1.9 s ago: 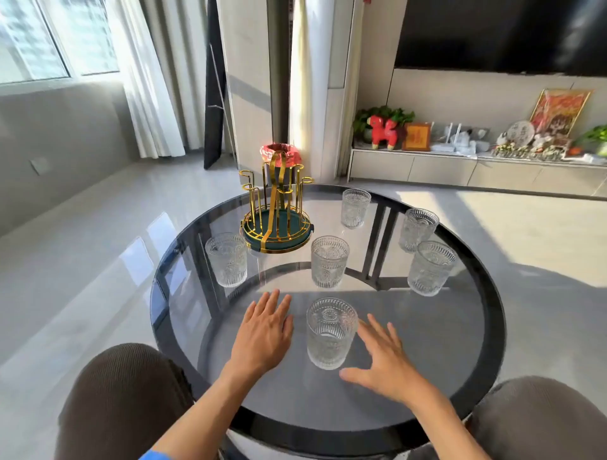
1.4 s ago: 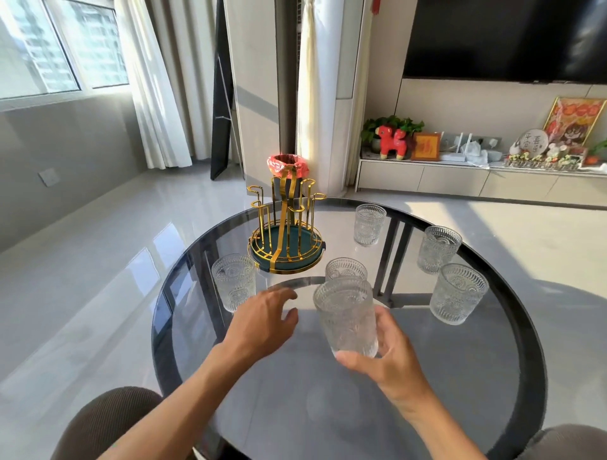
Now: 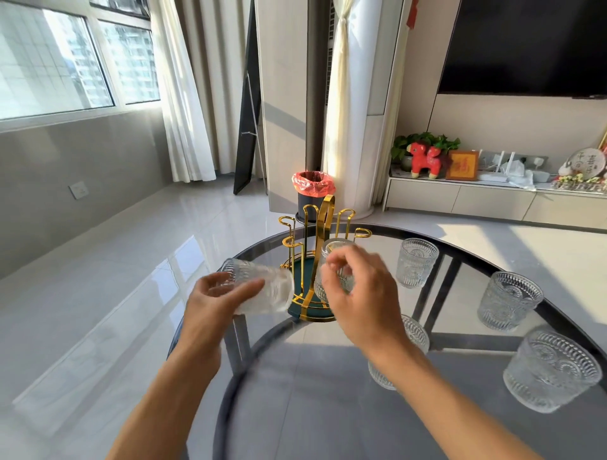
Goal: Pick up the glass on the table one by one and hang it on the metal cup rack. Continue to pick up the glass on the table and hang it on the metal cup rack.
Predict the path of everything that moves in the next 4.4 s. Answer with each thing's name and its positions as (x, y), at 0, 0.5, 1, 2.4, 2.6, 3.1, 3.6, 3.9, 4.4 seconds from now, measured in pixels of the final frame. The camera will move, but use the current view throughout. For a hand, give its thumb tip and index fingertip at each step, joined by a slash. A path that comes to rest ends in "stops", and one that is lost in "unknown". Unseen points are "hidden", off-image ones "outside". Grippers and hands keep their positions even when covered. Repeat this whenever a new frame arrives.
clear ribbed glass tumbler: (256, 286) (280, 283) (286, 244) (293, 265) stops
clear ribbed glass tumbler: (403, 349) (403, 349) (403, 349) (415, 320) (423, 246) (394, 209) (369, 249) (374, 259) (374, 259)
left hand: (262, 286)/(245, 276) (310, 309)/(273, 254) (311, 258)/(269, 225) (324, 207)/(320, 210) (327, 207)/(317, 214) (324, 208)/(320, 212) (326, 208)/(327, 206) (333, 217)/(326, 208) (422, 378)/(417, 342)
right hand: (315, 273)/(320, 270) (327, 285)/(313, 273) (435, 351)/(437, 334) (397, 354)/(425, 307) (409, 276)/(437, 235) (384, 198)/(416, 175) (356, 250)/(358, 226) (374, 262)/(376, 228) (490, 382)/(487, 354)

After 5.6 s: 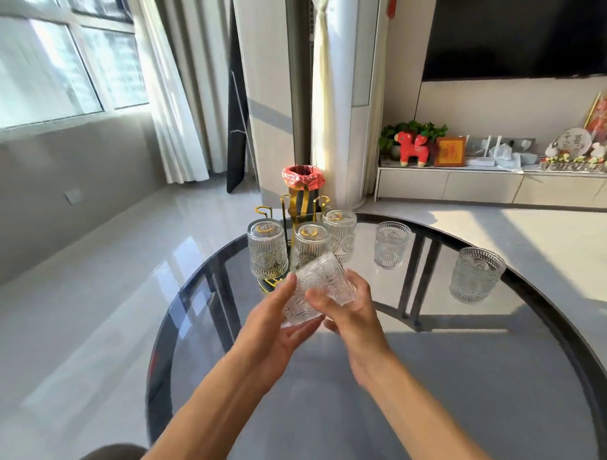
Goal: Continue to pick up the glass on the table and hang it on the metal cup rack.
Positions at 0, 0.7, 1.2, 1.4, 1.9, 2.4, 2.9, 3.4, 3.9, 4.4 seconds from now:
clear ribbed glass tumbler: (318, 287) (254, 188) (261, 212) (265, 214) stops
clear ribbed glass tumbler: (476, 275) (476, 275) (476, 275) (476, 275) (476, 275) (476, 275) (472, 274) (415, 225) (339, 168) (320, 207)
left hand: (298, 275)/(306, 275) (264, 182)/(238, 163) (278, 217)/(262, 210) (281, 219)/(262, 210) (331, 226)/(334, 207) (396, 321)/(386, 292) (398, 321)/(386, 291) (369, 263)/(375, 258) (292, 188)/(300, 181) (287, 180)/(299, 189)
right hand: (301, 297)/(330, 264) (291, 192)/(289, 186) (289, 199)/(288, 186) (288, 201)/(288, 188) (371, 245)/(365, 247) (471, 307)/(494, 297) (450, 291)/(477, 278) (417, 218)/(440, 203) (328, 167)/(345, 147) (320, 211)/(321, 202)

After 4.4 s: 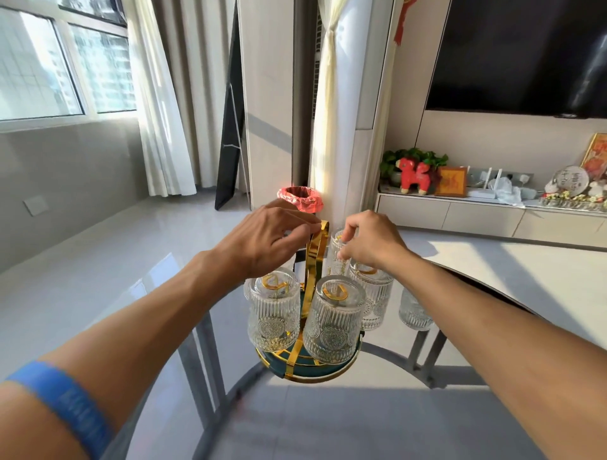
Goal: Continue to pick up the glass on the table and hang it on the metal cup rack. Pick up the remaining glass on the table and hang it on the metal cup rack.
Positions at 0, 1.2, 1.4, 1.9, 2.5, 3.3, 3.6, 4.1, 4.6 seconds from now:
clear ribbed glass tumbler: (342, 252) (352, 245) stops
clear ribbed glass tumbler: (416, 309) (416, 309) (416, 309) (443, 315) (425, 360) (296, 195) (304, 211) (303, 251) (299, 252)
left hand: (310, 222)/(320, 230) (437, 386)/(416, 334) (449, 356)/(407, 304) (460, 345)/(422, 316) (434, 408)/(380, 337) (308, 199)/(268, 163) (316, 219)/(298, 175) (299, 239)/(291, 221) (288, 260)/(272, 224)
right hand: (341, 256)/(344, 245) (489, 385)/(477, 399) (476, 390)/(460, 371) (474, 384)/(461, 373) (472, 308)/(468, 281) (324, 256)/(310, 233) (322, 265)/(311, 233) (317, 271)/(311, 234) (317, 274)/(311, 235)

